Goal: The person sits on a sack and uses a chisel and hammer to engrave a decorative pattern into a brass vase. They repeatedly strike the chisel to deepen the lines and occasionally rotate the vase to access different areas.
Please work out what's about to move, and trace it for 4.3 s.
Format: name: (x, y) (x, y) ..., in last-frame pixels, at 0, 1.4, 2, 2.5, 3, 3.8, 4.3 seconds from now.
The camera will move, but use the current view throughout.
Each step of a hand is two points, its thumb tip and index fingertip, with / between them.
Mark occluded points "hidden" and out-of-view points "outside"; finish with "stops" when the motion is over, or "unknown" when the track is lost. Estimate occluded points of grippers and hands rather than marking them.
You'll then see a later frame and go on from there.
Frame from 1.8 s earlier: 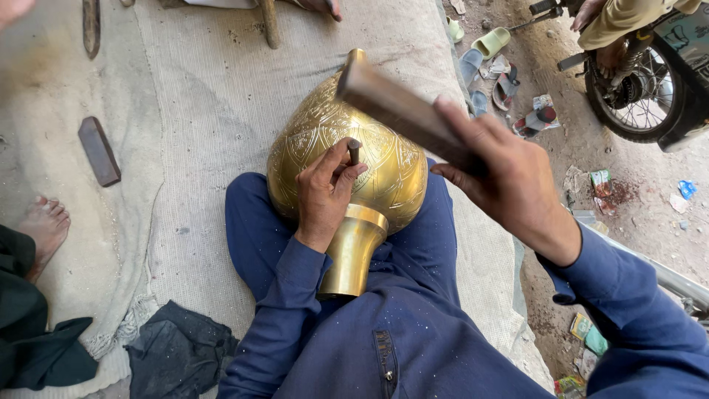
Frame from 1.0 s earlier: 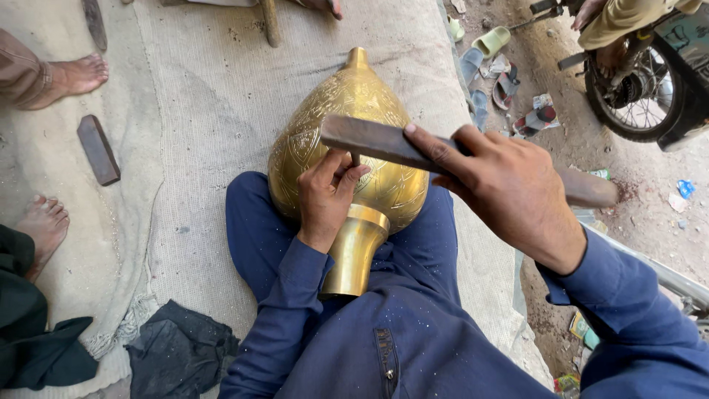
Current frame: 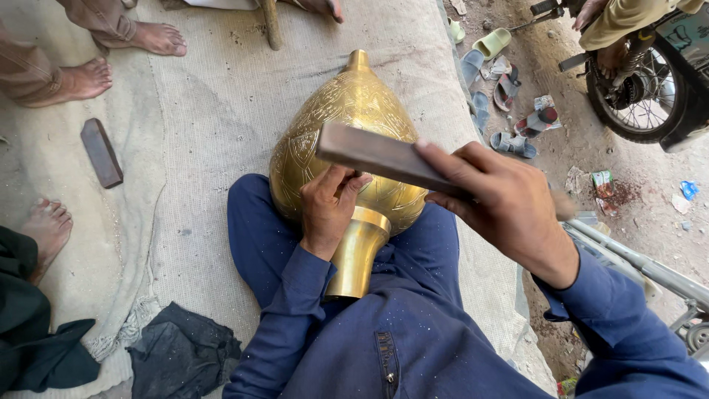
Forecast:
small metal chisel: (358, 174) hidden hidden hidden (271, 198) (345, 125) (351, 121)
long wooden striking bar: (441, 173) (436, 208) (439, 186) (451, 206) (450, 225) (443, 155) (444, 86)
left hand: (369, 176)/(357, 158) (315, 246)/(326, 248) (324, 255)/(334, 257) (318, 254)/(330, 259) (279, 204)/(271, 193) (357, 133)/(348, 108) (360, 130)/(352, 93)
right hand: (429, 203)/(419, 141) (426, 184)/(424, 183) (423, 174)/(427, 174) (434, 193)/(438, 188) (419, 241)/(430, 228) (446, 187)/(452, 137) (441, 112)/(430, 58)

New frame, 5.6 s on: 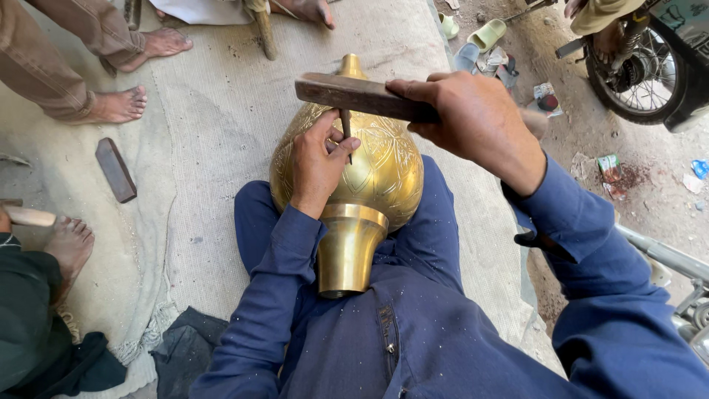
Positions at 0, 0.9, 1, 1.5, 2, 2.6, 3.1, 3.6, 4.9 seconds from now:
small metal chisel: (347, 134) (347, 135) (349, 138) (348, 139) (346, 141) (347, 145) (346, 148) (347, 149) (335, 132)
long wooden striking bar: (415, 105) (397, 103) (410, 106) (405, 103) (396, 101) (408, 127) (410, 126) (422, 130) (429, 174)
left hand: (357, 139)/(344, 108) (359, 146)/(344, 115) (360, 146)/(345, 117) (359, 147)/(344, 116) (360, 149)/(341, 118) (361, 151)/(340, 119) (359, 153)/(339, 125) (360, 156)/(340, 131) (347, 141)/(332, 110)
right hand: (413, 133)/(388, 88) (404, 134)/(384, 84) (408, 128)/(392, 81) (404, 127)/(392, 76) (403, 131)/(388, 74) (408, 151)/(383, 108) (407, 150)/(383, 108) (411, 151)/(388, 109) (426, 203)/(439, 158)

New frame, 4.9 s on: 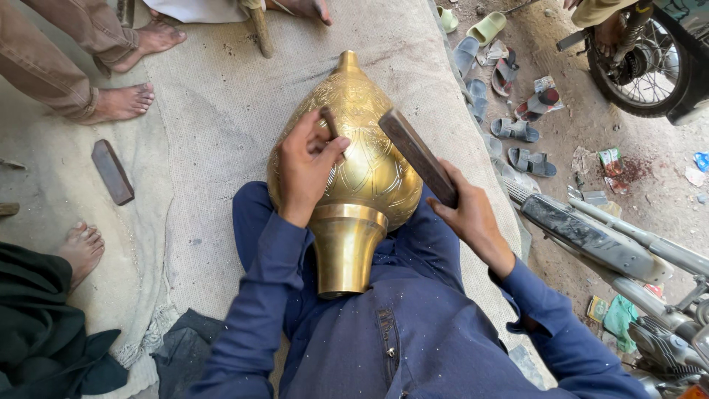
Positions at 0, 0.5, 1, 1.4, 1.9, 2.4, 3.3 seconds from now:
small metal chisel: (333, 131) (373, 128) (377, 129) (377, 131) (378, 134) (378, 135) (381, 140)
long wooden striking bar: (430, 172) (440, 155) (460, 121) (459, 136) (461, 140) (473, 131) (469, 151)
left hand: (346, 141)/(330, 109) (379, 140)/(377, 102) (382, 142)/(382, 105) (383, 145)/(384, 108) (382, 145)/(383, 109) (382, 147)/(387, 111) (381, 154)/(389, 119)
right hand: (427, 202)/(440, 155) (442, 189)/(448, 137) (461, 161)/(461, 106) (470, 173)/(466, 123) (463, 178)/(466, 127) (467, 176)/(478, 125) (466, 193)/(482, 141)

